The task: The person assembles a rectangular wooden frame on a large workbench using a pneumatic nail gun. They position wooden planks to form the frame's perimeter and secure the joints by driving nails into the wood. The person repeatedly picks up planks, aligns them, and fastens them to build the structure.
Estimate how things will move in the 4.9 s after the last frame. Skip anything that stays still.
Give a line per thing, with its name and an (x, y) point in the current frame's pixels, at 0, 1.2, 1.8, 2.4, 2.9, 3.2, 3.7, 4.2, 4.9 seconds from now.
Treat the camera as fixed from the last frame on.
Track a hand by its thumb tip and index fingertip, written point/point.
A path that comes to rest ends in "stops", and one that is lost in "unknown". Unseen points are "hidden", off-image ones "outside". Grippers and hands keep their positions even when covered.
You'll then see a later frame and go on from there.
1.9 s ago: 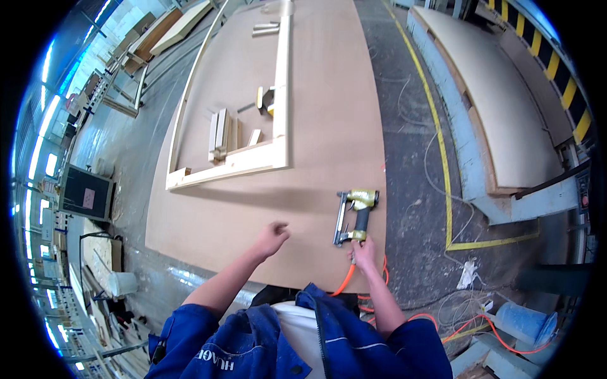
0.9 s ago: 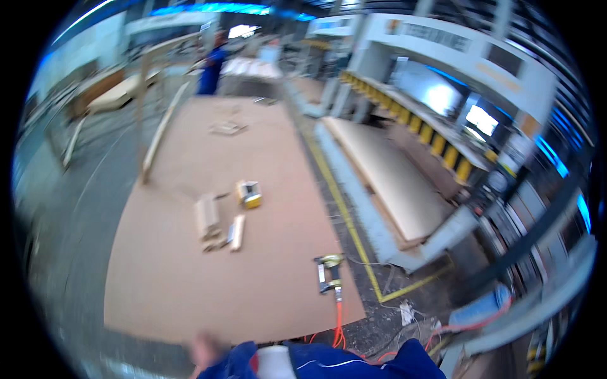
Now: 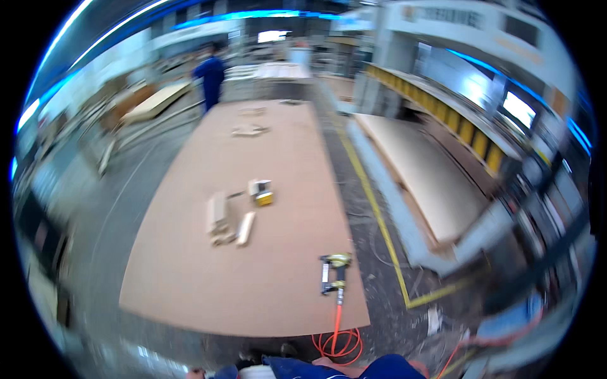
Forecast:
left hand: (205, 366)/(204, 366) outside outside unknown
right hand: (313, 359)/(312, 360) (229, 344)/(229, 343) (152, 329)/(154, 329) (129, 369)/(131, 369) unknown

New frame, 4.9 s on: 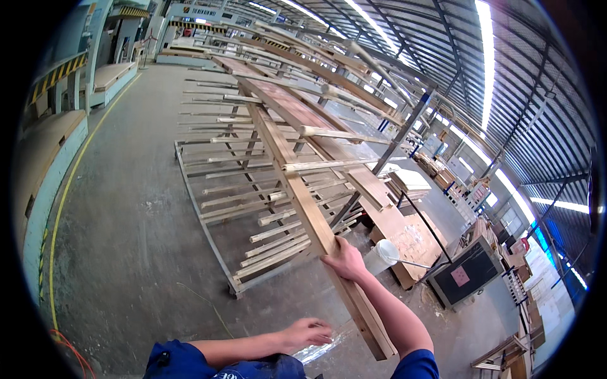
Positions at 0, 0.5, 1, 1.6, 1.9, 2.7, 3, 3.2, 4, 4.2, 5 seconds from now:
long wooden plank: (296, 194) (301, 243) (305, 263) (286, 321) (324, 362) outside outside hidden hidden hidden hidden
long wooden plank: (305, 190) (312, 242) (317, 261) (290, 312) (330, 354) outside outside hidden hidden hidden hidden
medium wooden plank with writing: (266, 128) (277, 171) (296, 221) (224, 261) (267, 309) outside outside hidden hidden hidden hidden
medium wooden plank with writing: (274, 126) (284, 167) (309, 217) (258, 264) (228, 258) outside hidden hidden hidden hidden hidden
left hand: (328, 328)/(329, 327) (273, 237)/(290, 248) (284, 214)/(302, 215) (194, 224)/(217, 216) (234, 177)/(262, 172) (474, 357)/(477, 367) outside unknown
right hand: (321, 258)/(338, 238) (348, 351)/(366, 325) outside outside outside/(333, 374) outside outside outside outside outside outside

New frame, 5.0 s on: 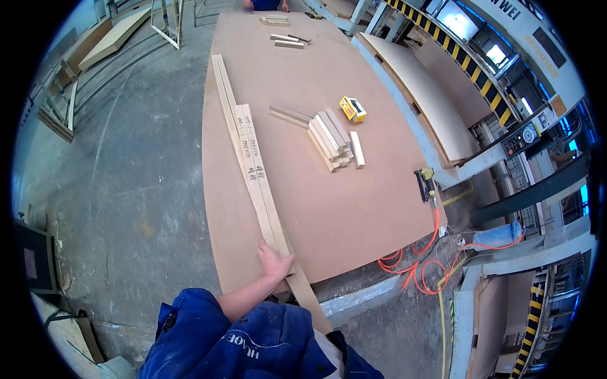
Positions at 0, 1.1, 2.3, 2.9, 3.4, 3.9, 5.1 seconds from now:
long wooden plank: (256, 204) (249, 177) (255, 168) (250, 122) (253, 125) (253, 125) (252, 119)
long wooden plank: (267, 202) (258, 176) (266, 168) (259, 120) (262, 125) stops
medium wooden plank with writing: (255, 185) (245, 78) (258, 132) (223, 181) (328, 170) (368, 163) (355, 160)
medium wooden plank with writing: (265, 182) (259, 75) (279, 13) stops
left hand: (292, 255)/(260, 240) (258, 110)/(256, 118) (270, 212)/(261, 198) (255, 258)/(249, 246) (289, 272)/(285, 251) (362, 223)/(349, 210) (281, 237)/(262, 226)
right hand: (327, 345)/(340, 338) (323, 338)/(337, 329) (320, 327)/(333, 320) (269, 223)/(284, 210) (325, 271)/(331, 264) (372, 289)/(374, 284) (386, 255)/(387, 250)

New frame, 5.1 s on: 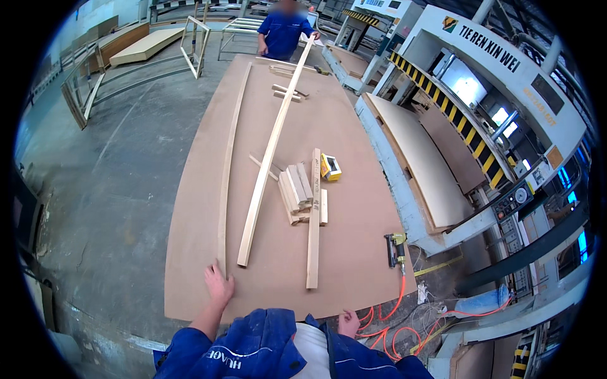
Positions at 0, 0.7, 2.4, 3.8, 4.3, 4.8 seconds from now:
yellow-green pneumatic nail gun: (396, 249) (396, 249) (396, 249) (390, 248) (383, 285) (295, 288)
long wooden plank: (228, 161) (217, 144) stops
long wooden plank: (273, 142) (307, 147) (357, 161) stops
medium wooden plank with writing: (315, 216) (315, 216) (297, 215) (297, 282) (280, 260) (283, 250)
left hand: (231, 275)/(216, 261) (305, 254)/(293, 246) (300, 294)/(283, 275) (254, 326)/(242, 316) (236, 274)/(236, 263) (230, 269)/(228, 263)
right hand: (340, 315)/(342, 311) (319, 271)/(314, 267) (360, 241)/(365, 236) (388, 260)/(390, 264) (383, 295)/(384, 299) (307, 306)/(314, 303)

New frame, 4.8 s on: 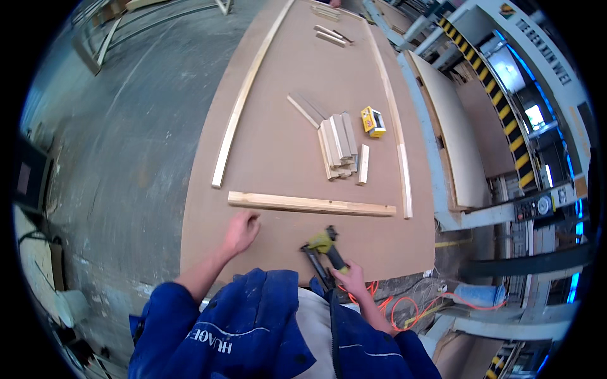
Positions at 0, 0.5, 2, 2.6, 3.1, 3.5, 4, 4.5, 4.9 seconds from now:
yellow-green pneumatic nail gun: (324, 251) (264, 245) (220, 220) (229, 248) stops
orange air hose: (379, 303) (379, 303) (347, 286) (410, 277) stops
long wooden plank: (247, 83) (247, 83) (247, 83) (247, 83) (247, 83) (245, 108) (245, 105) stops
left hand: (257, 224)/(256, 218) (255, 239)/(257, 241) (207, 229)/(205, 219) (203, 244)/(202, 246) (220, 237)/(202, 217) (232, 206)/(223, 176) (228, 197)/(227, 178) (225, 195)/(222, 173) (204, 174)/(200, 165)
right hand: (333, 271)/(339, 267) (283, 265)/(287, 255) (363, 285)/(364, 288) (321, 249)/(324, 241) (298, 216)/(294, 201) (305, 210)/(302, 195) (304, 207)/(300, 194) (303, 207)/(301, 193) (327, 174)/(362, 166)

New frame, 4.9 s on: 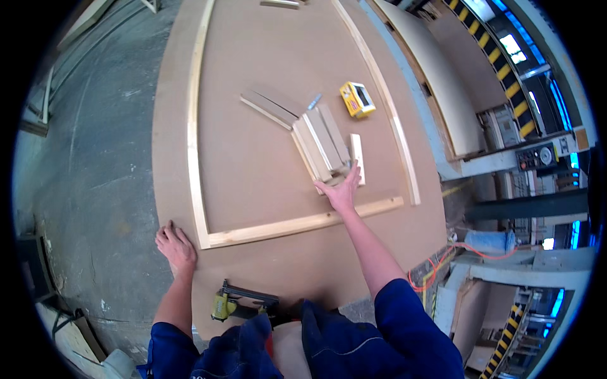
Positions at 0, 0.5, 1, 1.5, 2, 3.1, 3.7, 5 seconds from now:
long wooden plank: (193, 128) (193, 128) (193, 128) (193, 128) (193, 128) (193, 128) (193, 128) (192, 86)
stack of short wooden blocks: (322, 144) (316, 121) stops
short wooden block with knots: (358, 156) (358, 156) (368, 162) (313, 177) (258, 155) stops
short plain wooden block: hidden hidden hidden hidden hidden (281, 191) (259, 211) (237, 216)
left hand: (177, 230)/(169, 221) (177, 231)/(168, 223) (178, 232)/(169, 224) (178, 231)/(169, 222) (179, 233)/(170, 223) (181, 233)/(171, 223) (182, 231)/(172, 222) (217, 254)/(204, 235)
right hand: (316, 183)/(355, 162) (308, 152)/(343, 138) (362, 177)/(365, 175) (330, 193)/(305, 193) (300, 158)/(294, 160) (318, 206)/(306, 197) (289, 200)/(282, 198) (262, 214)/(250, 203)

